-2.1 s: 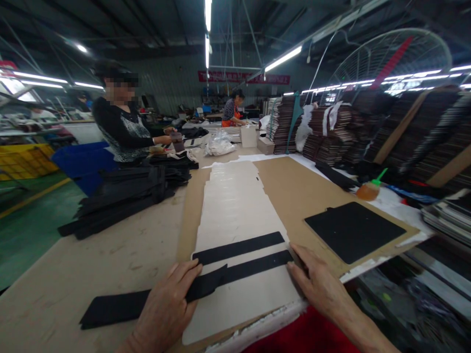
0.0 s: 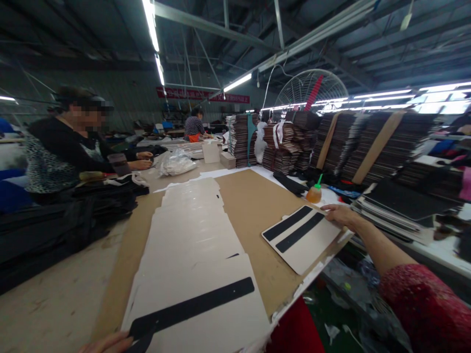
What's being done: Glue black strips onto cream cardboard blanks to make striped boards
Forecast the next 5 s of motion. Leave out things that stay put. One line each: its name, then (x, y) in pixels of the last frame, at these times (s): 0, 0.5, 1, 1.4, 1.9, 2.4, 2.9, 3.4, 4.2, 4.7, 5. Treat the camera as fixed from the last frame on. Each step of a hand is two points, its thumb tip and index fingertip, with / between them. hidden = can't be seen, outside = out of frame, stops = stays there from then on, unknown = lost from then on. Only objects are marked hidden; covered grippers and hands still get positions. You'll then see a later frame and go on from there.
cream cardboard blank: (195, 312) (195, 312) outside outside stops
black strip: hidden hidden hidden hidden hidden outside outside outside (180, 324) (189, 321) (190, 323)

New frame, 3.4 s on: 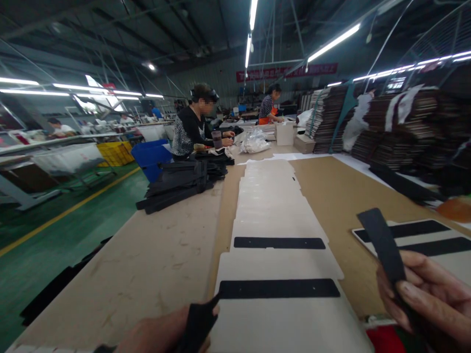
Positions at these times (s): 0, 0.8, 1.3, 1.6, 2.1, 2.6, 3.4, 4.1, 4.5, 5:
bundle of black strips: (232, 303) (207, 302) (213, 305) (215, 305) (210, 302) (194, 297) (191, 291) (188, 290) (187, 290) (195, 290)
black strip: (280, 293) (279, 263) (281, 265) (280, 267) (279, 263) (275, 266) (272, 260) stops

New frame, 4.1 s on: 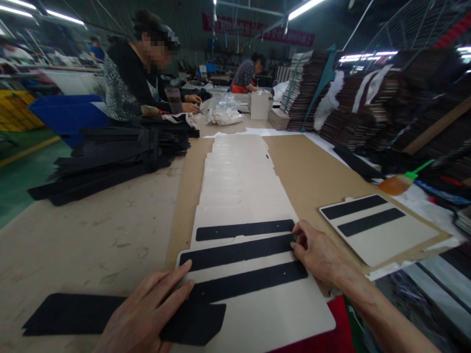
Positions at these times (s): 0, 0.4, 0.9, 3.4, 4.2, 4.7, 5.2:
bundle of black strips: (121, 317) (118, 319) (134, 313) hidden (108, 309) (111, 335) (171, 333)
cream cardboard blank: (250, 294) (250, 294) (250, 294) (389, 225) (396, 254) stops
cream cardboard blank: (246, 225) (246, 225) (246, 225) (246, 225) (246, 225) (252, 257) (265, 345)
left hand: (161, 315)/(194, 285) (167, 311)/(199, 266) (190, 300)/(208, 262) unknown
right hand: (296, 243)/(294, 238) (301, 249)/(281, 243) (295, 255)/(262, 239) (388, 227)/(392, 222) (337, 259)/(330, 241) (308, 281)/(304, 258) unknown

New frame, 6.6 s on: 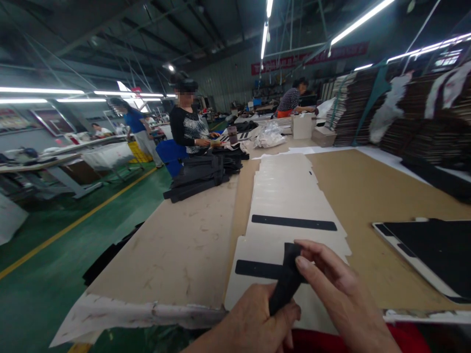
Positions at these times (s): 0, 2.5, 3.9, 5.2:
bundle of black strips: (283, 289) (195, 309) (213, 289) (213, 289)
black strip: (292, 260) (315, 337) (301, 267) (301, 264)
left hand: (296, 310)/(294, 335) (233, 313)/(251, 302) (240, 288)/(250, 269) (235, 297)/(249, 271)
right hand: (298, 261)/(292, 250) (324, 341)/outside (264, 250)/(267, 254) (261, 249)/(267, 251)

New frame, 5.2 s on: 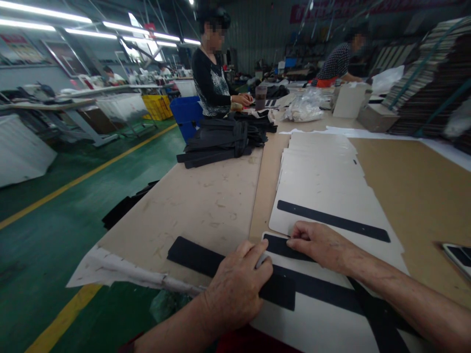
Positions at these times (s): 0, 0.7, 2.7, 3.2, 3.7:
bundle of black strips: (228, 273) (217, 263) hidden hidden (222, 261)
black strip: (346, 277) (326, 259) (307, 263) (307, 259) (318, 253)
left hand: (252, 287)/(270, 263) (241, 277)/(269, 258) unknown
right hand: (289, 243)/(296, 246) (398, 281)/(399, 279) (403, 278)/(417, 287) (396, 272)/(402, 284) (411, 293)/(367, 261)

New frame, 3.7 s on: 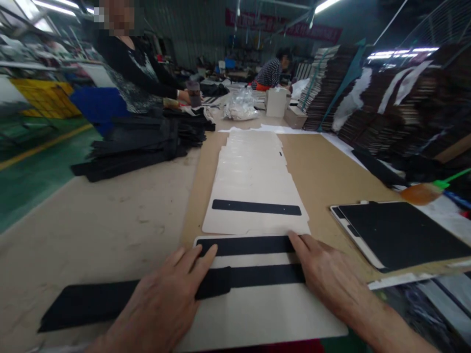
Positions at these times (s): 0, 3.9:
bundle of black strips: (132, 297) (323, 243)
cream cardboard blank: (261, 289) (365, 231)
black strip: (249, 245) (360, 209)
left hand: (181, 290)/(214, 249) (348, 246)/(343, 239)
right hand: (312, 254)/(287, 238) (426, 207)/(417, 205)

